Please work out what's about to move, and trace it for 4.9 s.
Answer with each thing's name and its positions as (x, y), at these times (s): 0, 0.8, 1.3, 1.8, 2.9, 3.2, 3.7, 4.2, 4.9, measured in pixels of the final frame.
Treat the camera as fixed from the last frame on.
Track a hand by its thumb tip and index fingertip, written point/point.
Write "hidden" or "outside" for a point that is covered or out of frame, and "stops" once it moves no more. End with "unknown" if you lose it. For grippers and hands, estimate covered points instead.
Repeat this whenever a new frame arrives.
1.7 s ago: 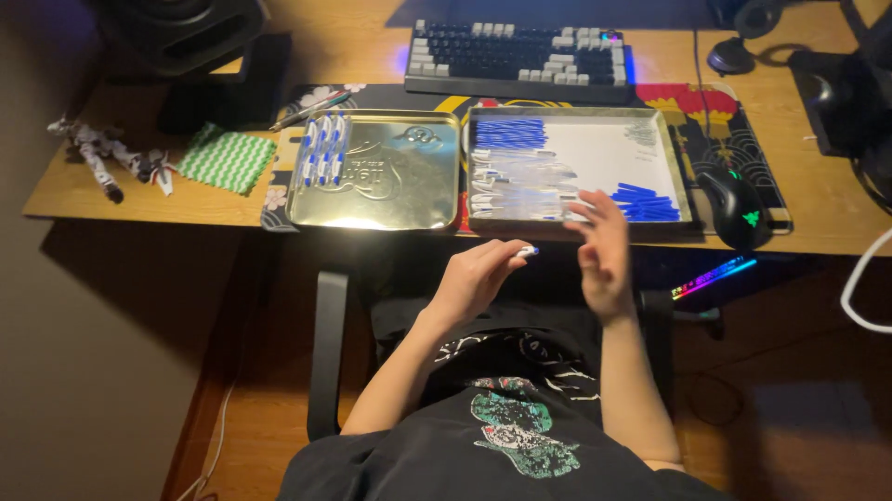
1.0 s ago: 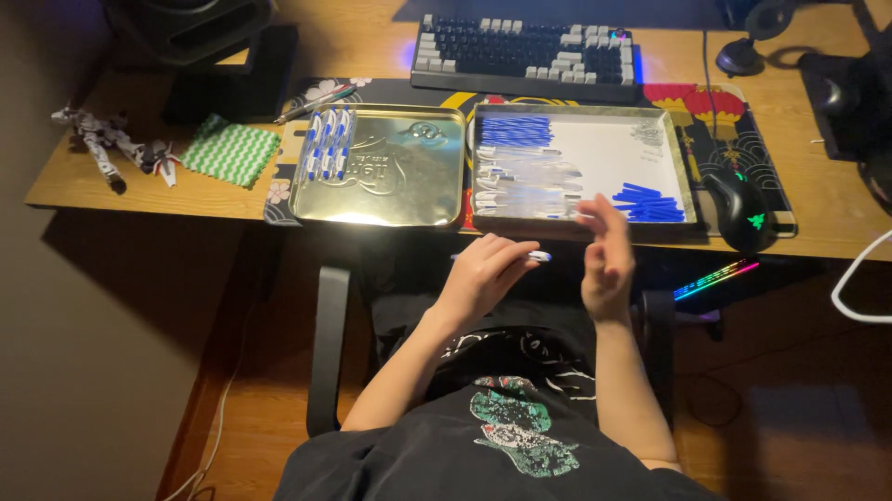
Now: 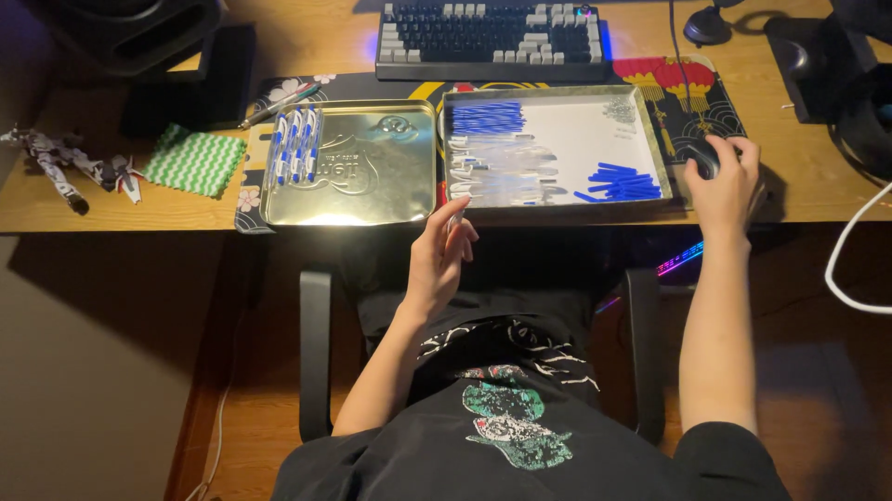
blue and white click pen: (459, 218) (464, 220) (481, 235) (481, 219) (482, 217) (459, 211) (410, 192) (381, 174) (379, 200)
black computer mouse: (708, 167) (701, 152) (698, 159) (699, 162) (715, 130) (699, 153) (703, 151) (701, 152) (714, 131)
left hand: (460, 230)/(465, 203) (477, 229)/(472, 191) (496, 245)/(497, 219) (482, 232)/(487, 203) (483, 230)/(485, 225) (465, 221)/(462, 210) (402, 202)/(398, 191) (392, 197)/(384, 182) (374, 201)/(374, 201)
right hand: (695, 162)/(707, 138) (685, 150)/(700, 125) (684, 152)/(692, 132) (687, 162)/(695, 134) (696, 135)/(715, 104) (687, 153)/(700, 129) (692, 154)/(707, 127) (691, 152)/(705, 131) (696, 134)/(715, 106)

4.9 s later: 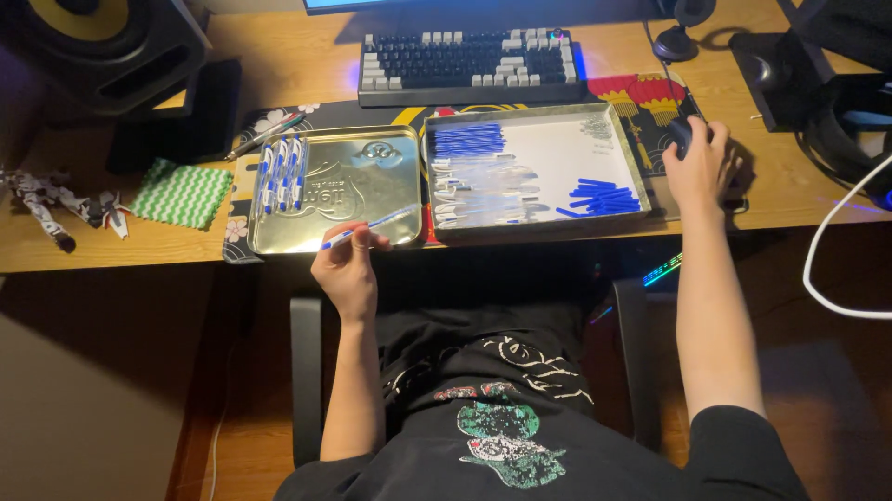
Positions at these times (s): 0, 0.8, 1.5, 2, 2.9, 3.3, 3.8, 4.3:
blue and white click pen: (367, 227) (357, 168) (390, 201) (405, 208) (273, 194) (334, 178) (317, 177) (311, 178)
black computer mouse: (689, 145) (677, 169) (678, 168) (679, 169) (674, 167) (672, 169) (683, 165) (682, 175)
left hand: (361, 228)/(362, 227) (370, 222)/(372, 209) (372, 223)/(375, 216) (386, 226)/(386, 218) (288, 215)/(283, 212) (326, 203)/(330, 200) (330, 192)/(327, 201) (339, 187)/(328, 190)
right hand: (673, 148)/(688, 121) (665, 175)/(677, 149) (666, 173)/(680, 147) (662, 170)/(676, 145) (660, 172)/(672, 141) (660, 173)/(670, 144) (670, 154)/(691, 133) (598, 153)/(595, 146)

